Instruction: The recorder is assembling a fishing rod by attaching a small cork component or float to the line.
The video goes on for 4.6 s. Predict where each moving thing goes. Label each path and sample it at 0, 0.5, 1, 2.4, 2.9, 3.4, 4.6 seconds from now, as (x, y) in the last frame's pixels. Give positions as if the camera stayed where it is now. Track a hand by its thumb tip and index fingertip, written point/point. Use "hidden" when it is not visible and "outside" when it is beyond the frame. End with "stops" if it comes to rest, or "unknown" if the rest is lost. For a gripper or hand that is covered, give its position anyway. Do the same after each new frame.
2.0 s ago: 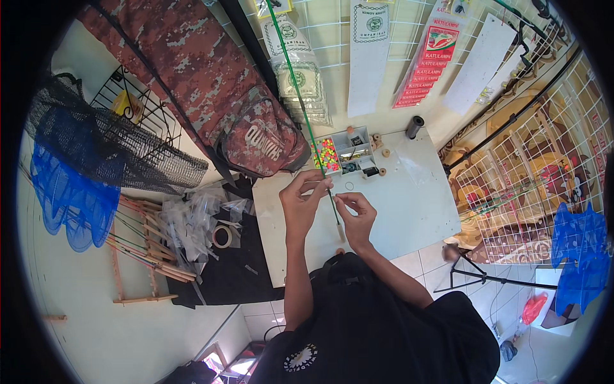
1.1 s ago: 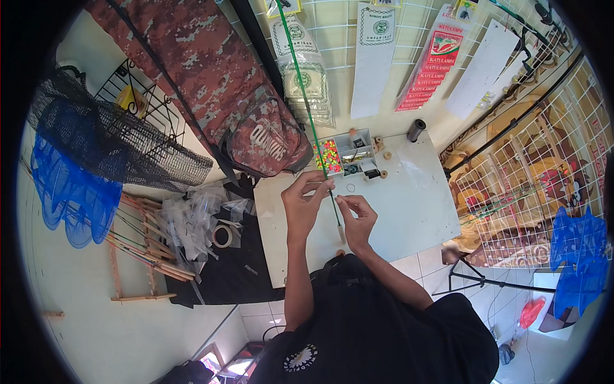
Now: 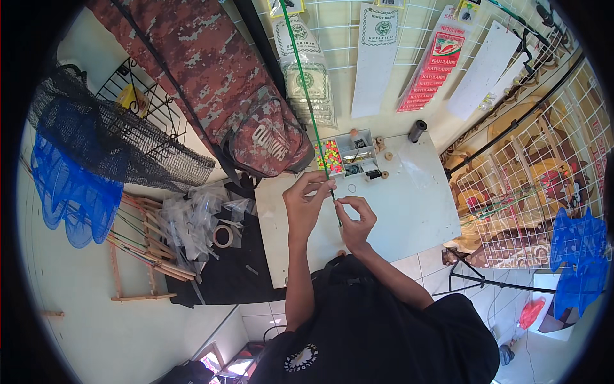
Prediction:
left hand: (330, 184)/(326, 175) (330, 184)/(326, 175) (330, 184)/(327, 175) (333, 185)/(327, 176) (334, 183)/(328, 176) (333, 182)/(328, 173) (323, 170)/(317, 162)

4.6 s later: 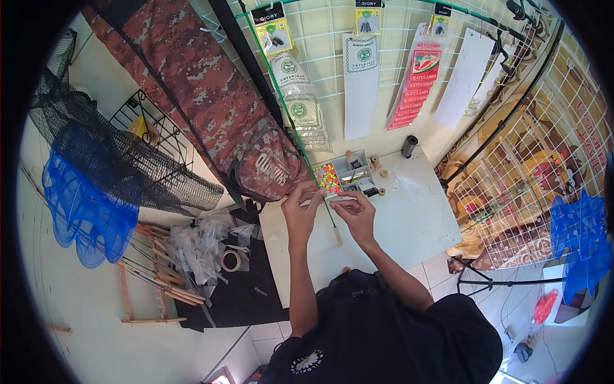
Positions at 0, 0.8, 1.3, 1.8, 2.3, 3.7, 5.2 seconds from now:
thin green fishing rod: (303, 151) (304, 154) (305, 153) (307, 152) (308, 153) (301, 144) (307, 129)
left hand: (322, 191)/(316, 184) (322, 193)/(316, 186) (323, 193)/(318, 187) (324, 192)/(325, 192) (325, 193)/(325, 193) (322, 189)/(319, 183) (328, 187)/(323, 178)
right hand: (335, 205)/(340, 193) (330, 202)/(337, 192) (332, 202)/(340, 192) (332, 201)/(340, 191) (331, 201)/(339, 193) (338, 184)/(340, 179) (332, 157)/(342, 146)

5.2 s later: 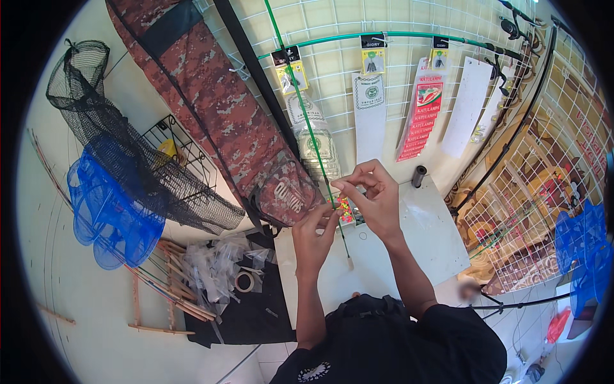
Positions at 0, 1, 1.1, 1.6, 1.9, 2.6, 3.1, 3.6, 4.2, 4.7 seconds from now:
thin green fishing rod: (320, 161) (322, 161) (322, 160) (323, 161) (324, 158) (325, 157) (324, 155) (328, 156) (326, 158) (353, 155)
right hand: (342, 187)/(351, 177) (342, 188)/(362, 190) (342, 189)/(363, 192) (340, 187)/(361, 194) (339, 185)/(357, 193) (340, 181)/(360, 177) (338, 181)/(340, 158) (339, 186)/(340, 179) (371, 161)/(370, 148) (435, 129)/(434, 118)

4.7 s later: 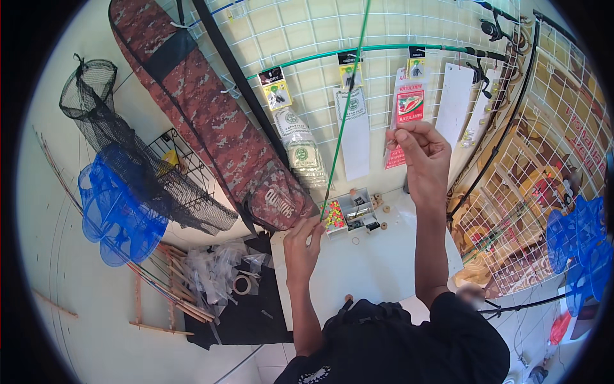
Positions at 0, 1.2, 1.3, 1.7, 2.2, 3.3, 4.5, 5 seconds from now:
thin green fishing rod: (335, 163) (425, 166) (423, 165) (422, 169) (419, 172) stops
left hand: (322, 225)/(320, 219) (348, 217)/(344, 202) (374, 200)/(371, 185) (404, 200)/(400, 184) (403, 201)/(403, 193) stops
right hand: (399, 135)/(399, 125) (412, 188)/(410, 181) (409, 190)/(407, 183) (413, 196)/(410, 188) (429, 186)/(432, 180) (428, 186)/(430, 178) (430, 183)/(447, 185) (433, 180)/(449, 182)

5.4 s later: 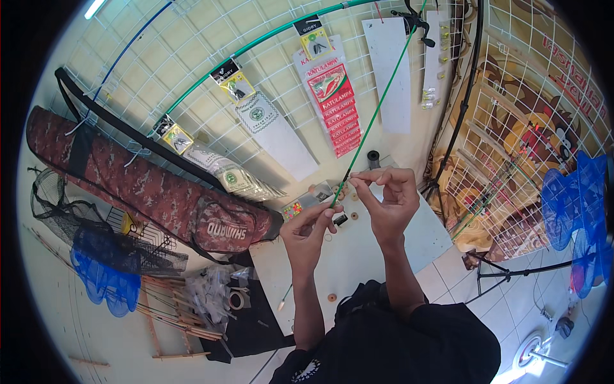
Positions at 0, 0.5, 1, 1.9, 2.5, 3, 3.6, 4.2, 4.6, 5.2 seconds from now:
thin green fishing rod: (347, 174) (350, 173) (354, 180) (354, 249) (330, 261) (334, 254) (339, 260) (338, 246) (343, 246) (345, 244)
left hand: (328, 211)/(331, 200) (331, 213)/(333, 204) (334, 214)/(336, 208) (328, 274)/(329, 271) (286, 299)/(285, 295) (300, 264)/(304, 249) (389, 217)/(391, 210) (376, 210)/(375, 205) stops
right hand: (357, 183)/(379, 179) (351, 185)/(353, 171) (391, 161)/(389, 159) (440, 159)/(439, 160) (375, 221)/(374, 222) (359, 235)/(358, 235) (355, 252)/(355, 249) (399, 208)/(398, 199) (395, 213)/(391, 205) (395, 208)/(412, 199)

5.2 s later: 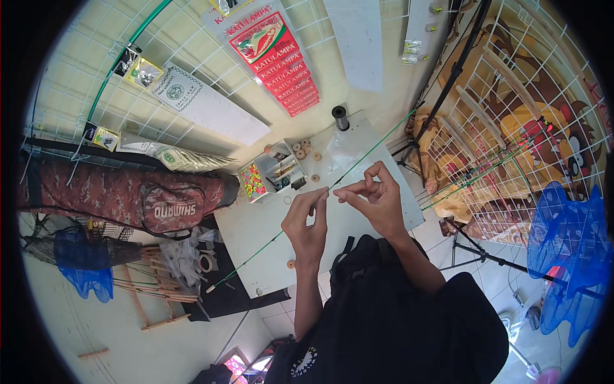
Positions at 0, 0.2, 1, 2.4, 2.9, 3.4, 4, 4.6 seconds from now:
thin green fishing rod: (283, 231) (283, 231) (284, 230) (287, 230) (289, 230) (286, 229) (314, 205) (315, 203)
right hand: (344, 193)/(368, 184) (344, 192)/(367, 183) (349, 187)/(365, 181) (347, 186)/(350, 174) (351, 185)/(350, 179) (400, 143)/(398, 137) (418, 125)/(422, 119) (417, 117)/(427, 113)

